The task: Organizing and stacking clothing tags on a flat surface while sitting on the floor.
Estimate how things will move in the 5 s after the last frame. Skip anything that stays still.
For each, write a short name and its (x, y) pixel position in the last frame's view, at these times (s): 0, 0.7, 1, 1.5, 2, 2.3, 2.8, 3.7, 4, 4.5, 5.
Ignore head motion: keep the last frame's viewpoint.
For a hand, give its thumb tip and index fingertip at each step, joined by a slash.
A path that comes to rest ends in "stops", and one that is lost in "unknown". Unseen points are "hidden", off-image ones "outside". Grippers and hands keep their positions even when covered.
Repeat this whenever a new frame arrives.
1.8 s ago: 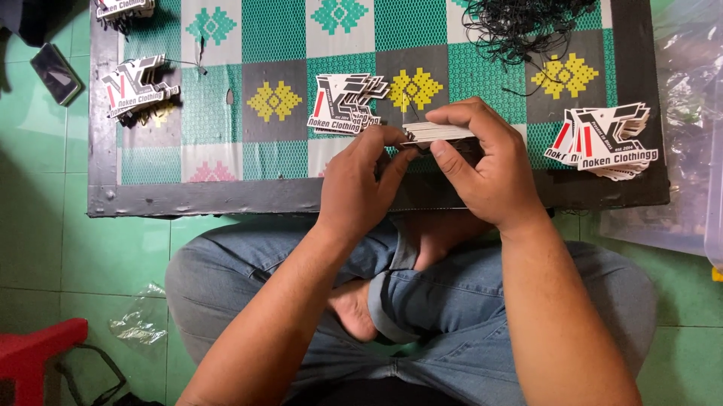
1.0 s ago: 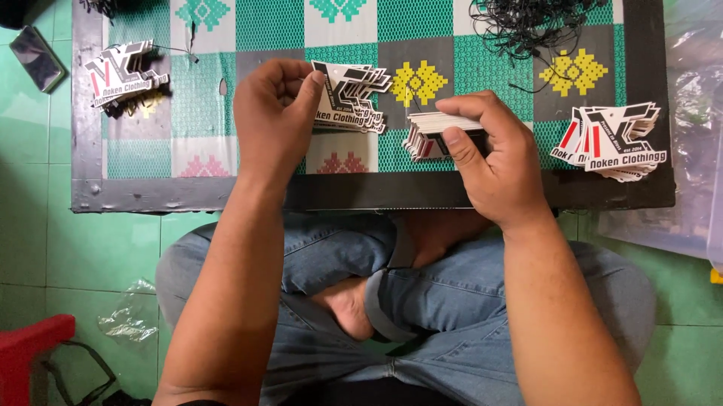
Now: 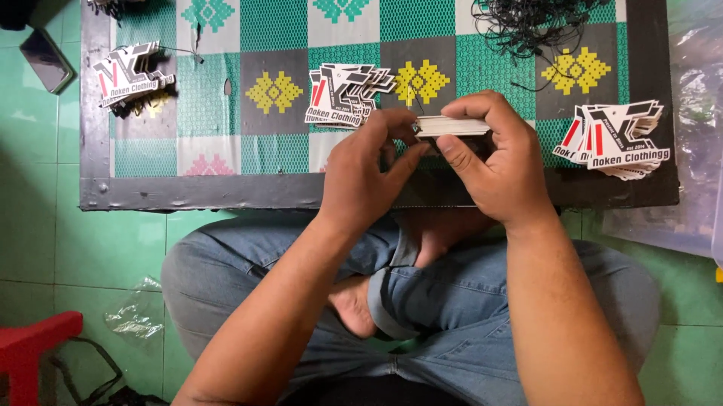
pile of Noken Clothing tags: (347, 98) (347, 98) (347, 98) (347, 98) (347, 98) (347, 98) (353, 102) (356, 110) (358, 114) (360, 110) (348, 98)
single Noken Clothing tag: hidden hidden (430, 128) (429, 128) (329, 79) (339, 96) hidden hidden hidden hidden hidden
left hand: (420, 149)/(411, 122) (418, 147)/(408, 136) (411, 140)/(413, 125) (407, 140)/(410, 118) (303, 68)/(298, 38) (312, 80)/(313, 59) (357, 144)/(360, 50) (380, 139)/(358, 35) (384, 99)/(314, 45) (364, 104)/(331, 58) (355, 93)/(313, 48)

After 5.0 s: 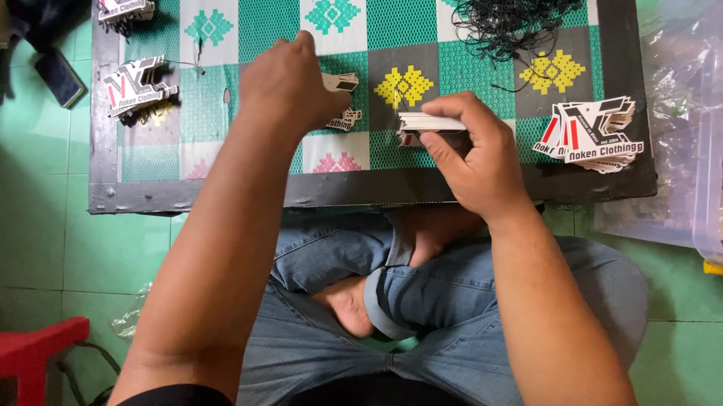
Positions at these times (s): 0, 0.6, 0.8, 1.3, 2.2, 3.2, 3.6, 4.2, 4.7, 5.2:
single Noken Clothing tag: hidden hidden hidden (420, 127) (328, 100) hidden hidden hidden hidden hidden
single Noken Clothing tag: hidden hidden hidden hidden hidden hidden (420, 124) (317, 86) (327, 96) (328, 95)
left hand: (345, 97)/(305, 56) (406, 144)/(403, 112) (403, 140)/(393, 109) (396, 141)/(395, 115) (307, 85)/(298, 57) (343, 137)/(341, 53) (411, 139)/(399, 123) (299, 78)/(294, 60) (306, 89)/(313, 78) (422, 151)/(406, 114)

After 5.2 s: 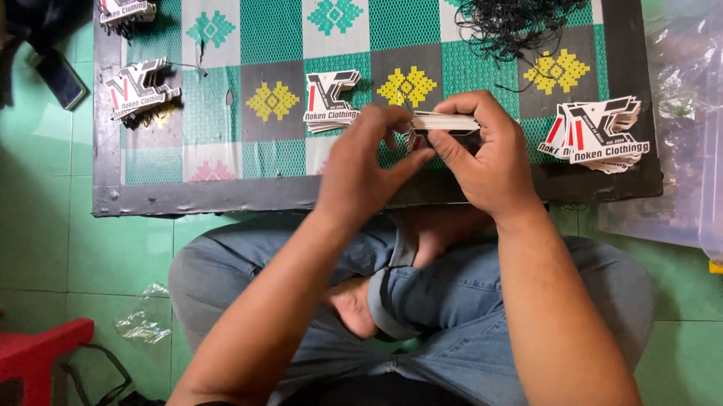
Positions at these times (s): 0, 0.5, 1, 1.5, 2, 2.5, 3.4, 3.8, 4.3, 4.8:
single Noken Clothing tag: hidden hidden (415, 123) (315, 88) (332, 98) (332, 98) (332, 98) hidden hidden hidden
single Noken Clothing tag: hidden hidden hidden hidden hidden hidden (393, 121) (328, 95) stops
left hand: (425, 153)/(409, 117) (413, 135)/(416, 118) (386, 125)/(388, 116) (287, 66)/(291, 66) (319, 77)/(304, 70) (419, 144)/(408, 122) (374, 122)/(377, 99) (312, 72)/(310, 55) (342, 88)/(319, 74) (414, 141)/(406, 118)

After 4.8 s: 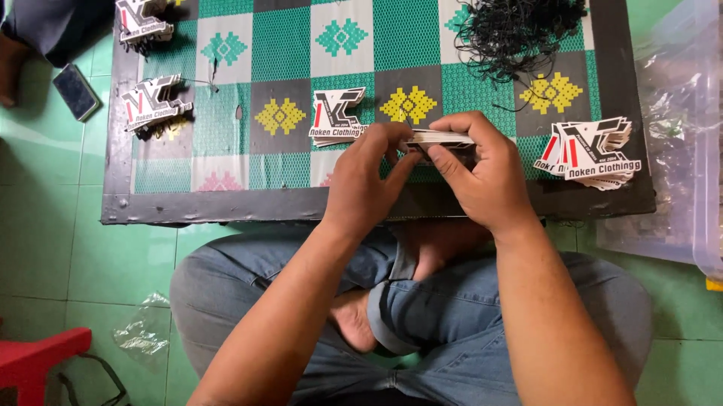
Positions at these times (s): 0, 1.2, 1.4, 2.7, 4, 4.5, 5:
left hand: (416, 155)/(409, 133) (307, 95)/(314, 88) (310, 96)/(309, 83) (412, 148)/(408, 138) (343, 155)/(353, 82) (349, 149)/(346, 84) (337, 159)/(353, 106)

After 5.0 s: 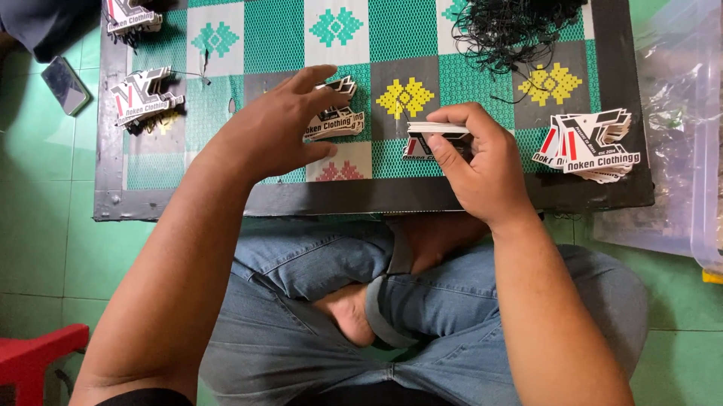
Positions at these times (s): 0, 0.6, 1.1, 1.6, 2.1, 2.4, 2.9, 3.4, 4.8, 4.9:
left hand: (331, 153)/(347, 99) (342, 143)/(344, 108) (348, 141)/(347, 112) (356, 149)/(350, 98) (379, 116)/(335, 62) (381, 121)/(340, 63) (350, 143)/(345, 81) (428, 160)/(418, 112) (315, 98)/(314, 88) (314, 96)/(308, 79)

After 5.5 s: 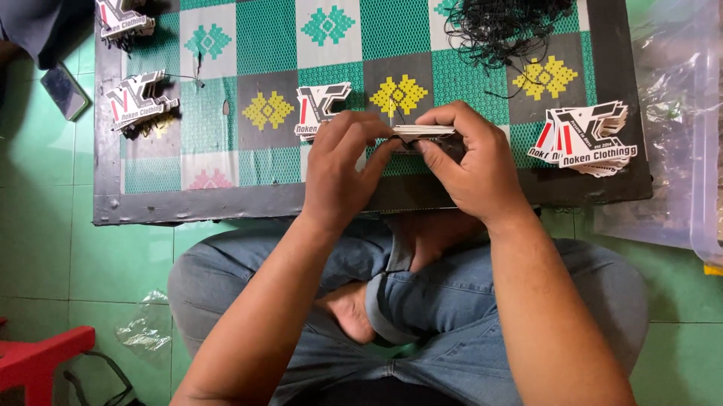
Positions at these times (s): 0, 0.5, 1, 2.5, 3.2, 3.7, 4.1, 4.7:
single Noken Clothing tag: hidden (334, 114) (322, 112) (317, 109) hidden hidden hidden hidden
single Noken Clothing tag: hidden hidden hidden (394, 144) (313, 114) (321, 116) hidden hidden
left hand: (397, 139)/(391, 132) (303, 100)/(307, 96) (297, 89)/(300, 84) (376, 139)/(379, 133) (286, 94)/(288, 90) (336, 162)/(331, 66) (327, 146)/(334, 74) (323, 139)/(334, 77)

